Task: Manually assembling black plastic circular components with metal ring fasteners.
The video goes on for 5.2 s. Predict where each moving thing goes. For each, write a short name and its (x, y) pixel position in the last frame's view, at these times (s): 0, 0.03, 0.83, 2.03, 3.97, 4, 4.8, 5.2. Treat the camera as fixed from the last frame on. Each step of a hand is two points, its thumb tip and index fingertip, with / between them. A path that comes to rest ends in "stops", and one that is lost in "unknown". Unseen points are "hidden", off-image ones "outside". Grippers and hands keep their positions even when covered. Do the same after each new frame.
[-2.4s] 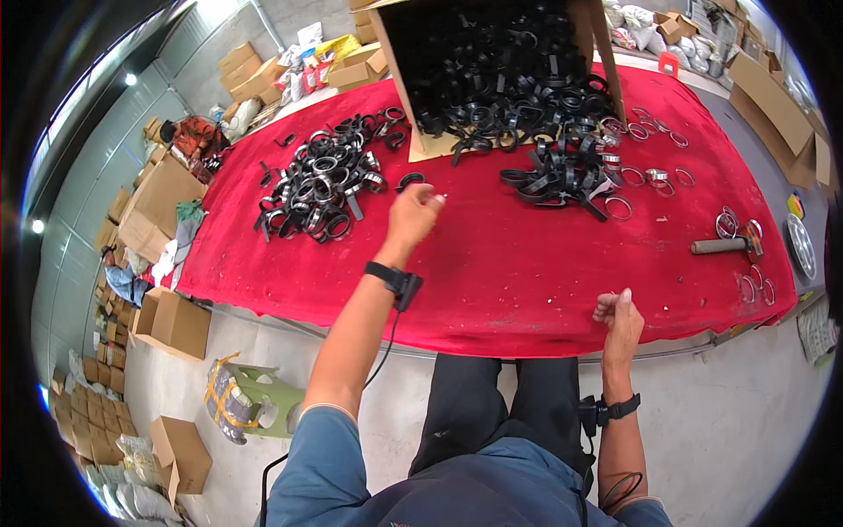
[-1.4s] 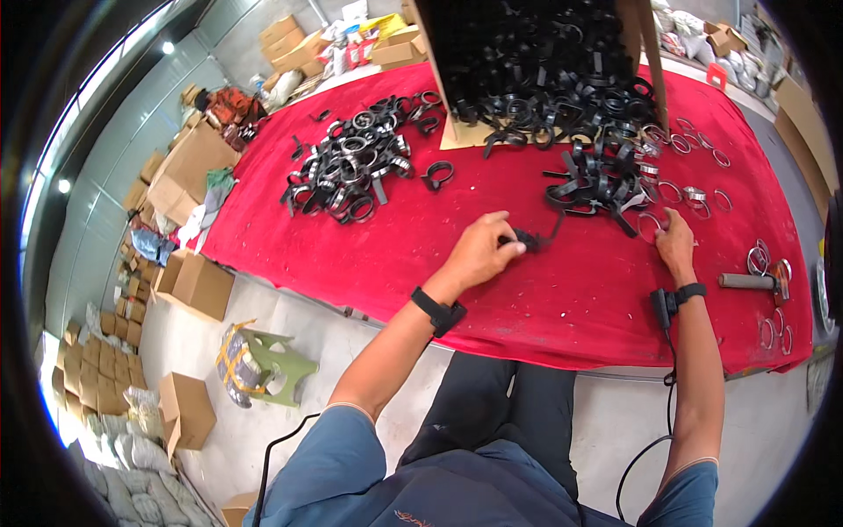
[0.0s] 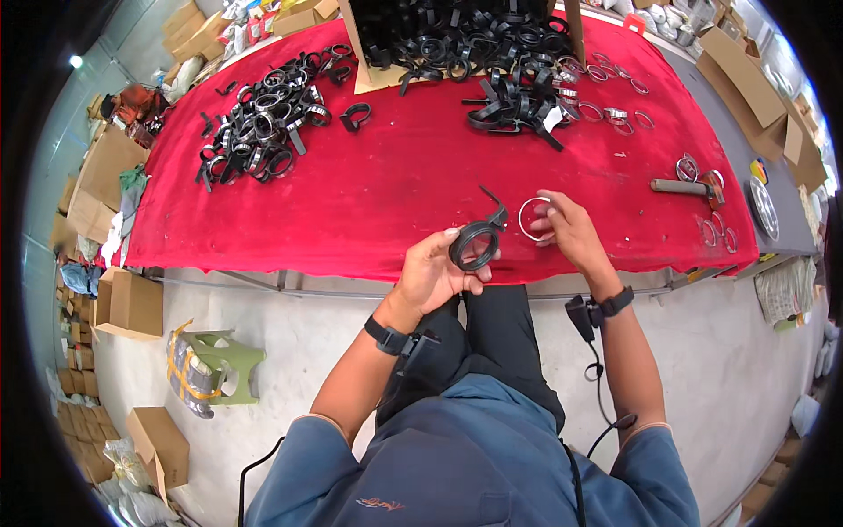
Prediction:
black plastic ring clamp: (474, 245) (477, 246) (452, 267) (492, 310) (490, 280) (489, 279) (485, 269) (514, 273)
silver metal ring: (537, 219) (540, 217) (544, 232) (520, 277) (485, 281) (484, 281) (473, 269) (506, 277)
left hand: (449, 226)/(486, 233) (450, 227)/(488, 237) (412, 255)/(468, 241) (481, 351)/(504, 289) (483, 292)/(488, 249) (482, 292)/(488, 249) (491, 294)/(489, 262) (504, 272)/(499, 267)
right hand: (547, 210)/(538, 193) (546, 209)/(540, 191) (583, 227)/(536, 187) (556, 237)/(511, 258) (507, 310)/(500, 264) (505, 310)/(499, 265) (516, 280)/(511, 247) (546, 230)/(535, 267)

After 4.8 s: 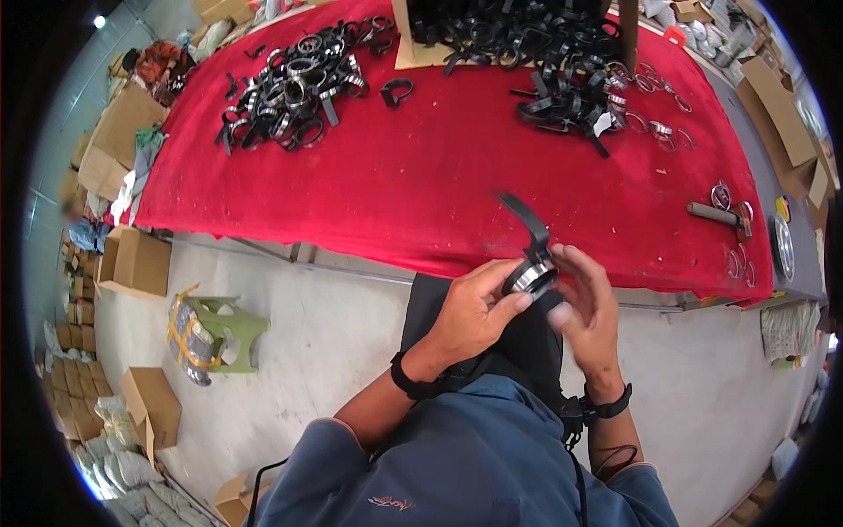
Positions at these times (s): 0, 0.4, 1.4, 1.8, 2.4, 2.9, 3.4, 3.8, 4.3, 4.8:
black plastic ring clamp: (531, 274) (560, 283) (327, 104) hidden hidden hidden hidden hidden hidden hidden
silver metal ring: (531, 278) (555, 288) (333, 108) hidden hidden hidden hidden hidden hidden hidden
black plastic ring clamp: hidden hidden hidden hidden (590, 126) (555, 164) (520, 202) (544, 206) (576, 233) (590, 294)
silver metal ring: (661, 130) (661, 130) (661, 130) (661, 130) (655, 142) (664, 186) (630, 213) (621, 223) (648, 253) (656, 303)
silver metal ring: hidden hidden hidden (668, 132) (656, 145) (666, 183) (651, 200) stops
silver metal ring: hidden hidden hidden (670, 138) (658, 144) (672, 175) stops
left hand: (532, 301)/(533, 267) (555, 282)/(545, 275) (315, 106)/(336, 111) (490, 114)/(486, 108) (591, 150)/(592, 141) (548, 190)/(558, 134) (517, 219)/(527, 175) (547, 214)/(552, 176) (587, 255)/(580, 203) (600, 333)/(597, 246)
right hand: (563, 291)/(562, 256) (598, 243)/(579, 278) (613, 253)/(576, 265) (647, 162)/(651, 159) (650, 151)/(660, 155) (660, 190)/(662, 187) (639, 209)/(638, 203) (614, 231)/(623, 198) (678, 254)/(636, 213) (689, 306)/(651, 257)

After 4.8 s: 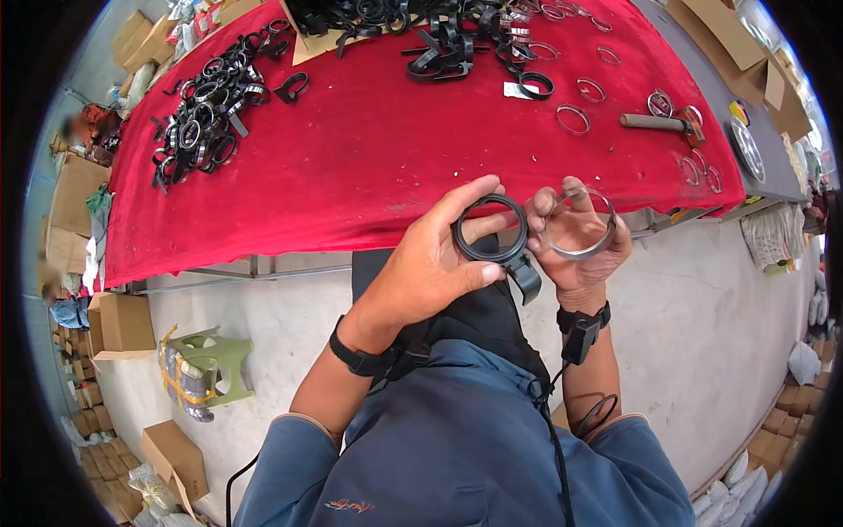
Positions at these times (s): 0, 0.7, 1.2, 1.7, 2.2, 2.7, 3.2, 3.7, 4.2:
black plastic ring clamp: (491, 231) (486, 222) (479, 236) (495, 239) (490, 242) (455, 226) (490, 244) (486, 239) (479, 256)
silver metal ring: (581, 224) (576, 220) (564, 243) (517, 240) (498, 239) (469, 227) (499, 246) (493, 240) (484, 257)
left hand: (509, 272)/(493, 178) (478, 261)/(472, 166) (467, 263)/(467, 175) (481, 289)/(468, 190) (473, 286)/(471, 194) (465, 265)/(463, 182) (502, 268)/(496, 218) (490, 227)/(477, 229) (488, 230)/(470, 247)
right hand: (630, 220)/(562, 175) (623, 219)/(562, 166) (611, 252)/(591, 184) (517, 295)/(531, 195) (488, 291)/(500, 213) (475, 268)/(487, 198) (535, 189)/(521, 222) (524, 186)/(519, 223) (510, 191)/(510, 234)

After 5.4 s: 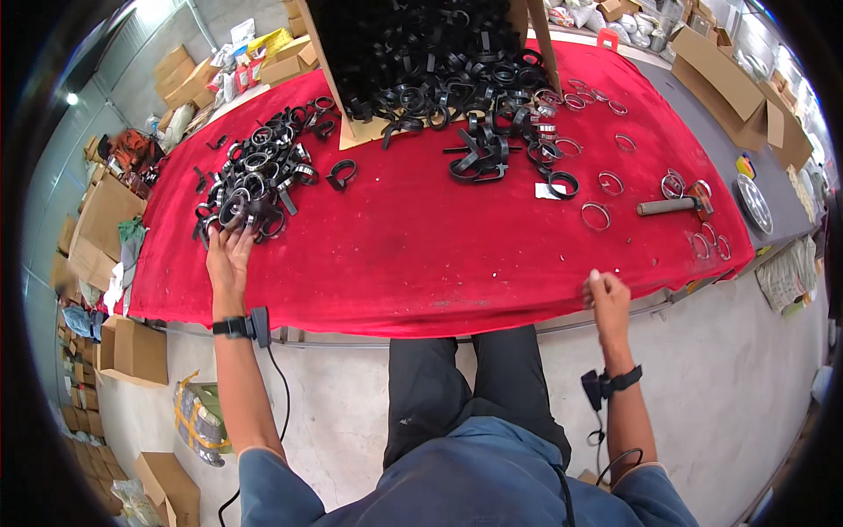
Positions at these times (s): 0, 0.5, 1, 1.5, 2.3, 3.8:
black plastic ring clamp: (241, 209) (241, 245) stops
silver metal ring: (236, 209) (239, 249) stops
black plastic ring clamp: hidden hidden (450, 146) (496, 261) (452, 313) (455, 328)
silver metal ring: (595, 217) (593, 218) (596, 265) (589, 297) (538, 301) (529, 286)
left hand: (210, 232)/(232, 229) (438, 194)/(423, 164) (452, 146)/(454, 153) (477, 274)/(485, 255) (440, 338)/(446, 327) (446, 351)/(450, 286)
right hand: (592, 269)/(583, 283) (582, 228)/(598, 205) (600, 261)/(600, 242) (625, 276)/(582, 250) (571, 300)/(540, 262) (557, 302)/(533, 240)

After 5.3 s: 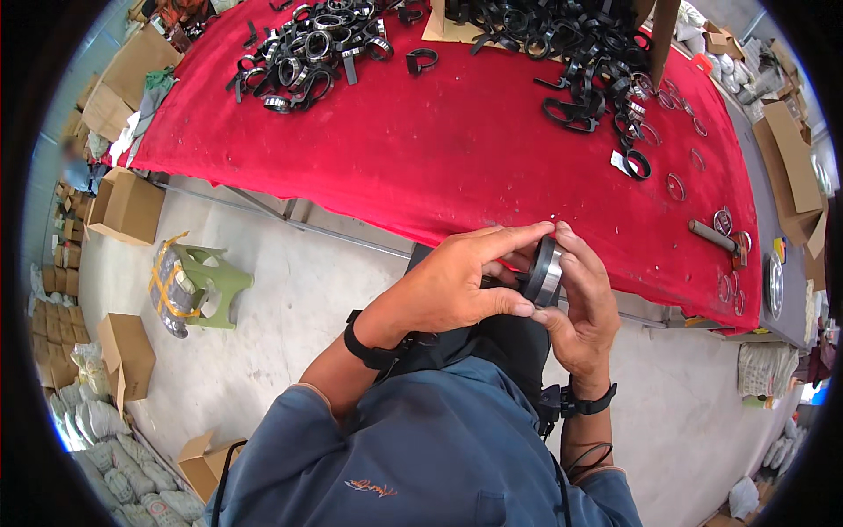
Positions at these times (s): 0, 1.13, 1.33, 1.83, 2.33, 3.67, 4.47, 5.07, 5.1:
black plastic ring clamp: (540, 270) (558, 283) (567, 282) (432, 104) hidden hidden hidden hidden hidden
silver metal ring: (552, 274) (559, 284) (569, 281) (430, 98) hidden hidden hidden hidden hidden
black plastic ring clamp: hidden hidden hidden hidden (564, 117) (562, 181) (531, 247) (541, 244) (541, 244)
silver metal ring: (676, 187) (676, 187) (676, 187) (676, 187) (676, 187) (642, 224) (630, 270) (592, 263) (591, 263)
left hand: (527, 315)/(545, 221) (555, 267)/(537, 273) (561, 259)/(549, 273) (410, 90)/(412, 103) (491, 82)/(478, 62) (521, 150)/(548, 191) (504, 212)/(545, 215) (538, 257)/(532, 211) (538, 261)/(534, 212)
right hand: (534, 313)/(561, 256) (611, 233)/(581, 266) (622, 230)/(586, 261) (613, 241)/(582, 252) (633, 221)/(617, 236) (641, 215)/(654, 214) (671, 267)/(617, 214) (628, 268)/(593, 226) (621, 275)/(593, 227)

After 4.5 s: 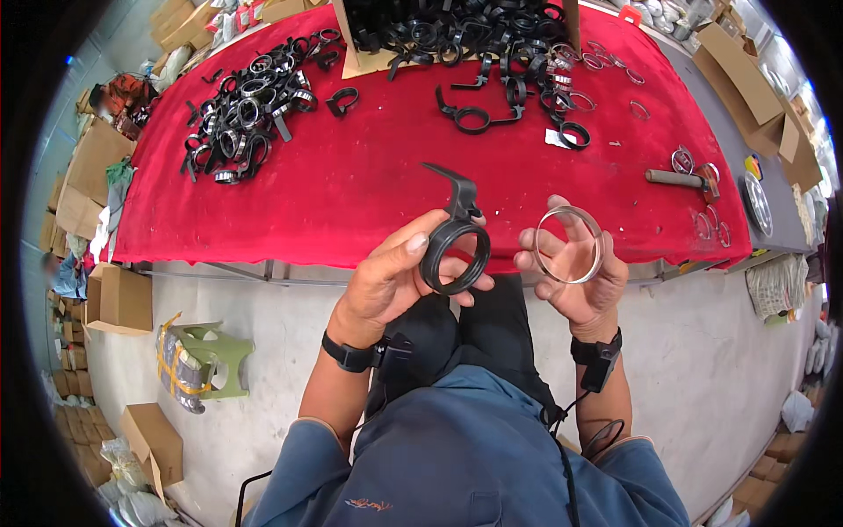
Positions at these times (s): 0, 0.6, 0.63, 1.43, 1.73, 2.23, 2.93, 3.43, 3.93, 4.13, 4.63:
black plastic ring clamp: (456, 254) (472, 247) (472, 246) (491, 265) (495, 257) (516, 282) (532, 270) (533, 259) (218, 93) hidden hidden
silver metal ring: (569, 245) (520, 251) (518, 251) (497, 264) (495, 259) (515, 289) (527, 271) (522, 260) (220, 89) hidden hidden
left hand: (417, 231)/(472, 218) (468, 261)/(463, 217) (469, 264)/(465, 217) (488, 293)/(487, 223) (491, 291)/(492, 221) (512, 311)/(515, 265) (533, 287)/(525, 256) (512, 282)/(514, 255) (212, 113)/(230, 109) (238, 107)/(248, 106) (527, 133)/(529, 121)
right hand: (617, 227)/(547, 193) (566, 244)/(528, 212) (558, 252)/(528, 213) (490, 304)/(508, 227) (488, 297)/(509, 227) (550, 225)/(534, 255) (578, 216)/(556, 259) (580, 209)/(560, 247) (593, 240)/(562, 256) (598, 236)/(565, 252) (617, 159)/(616, 169)

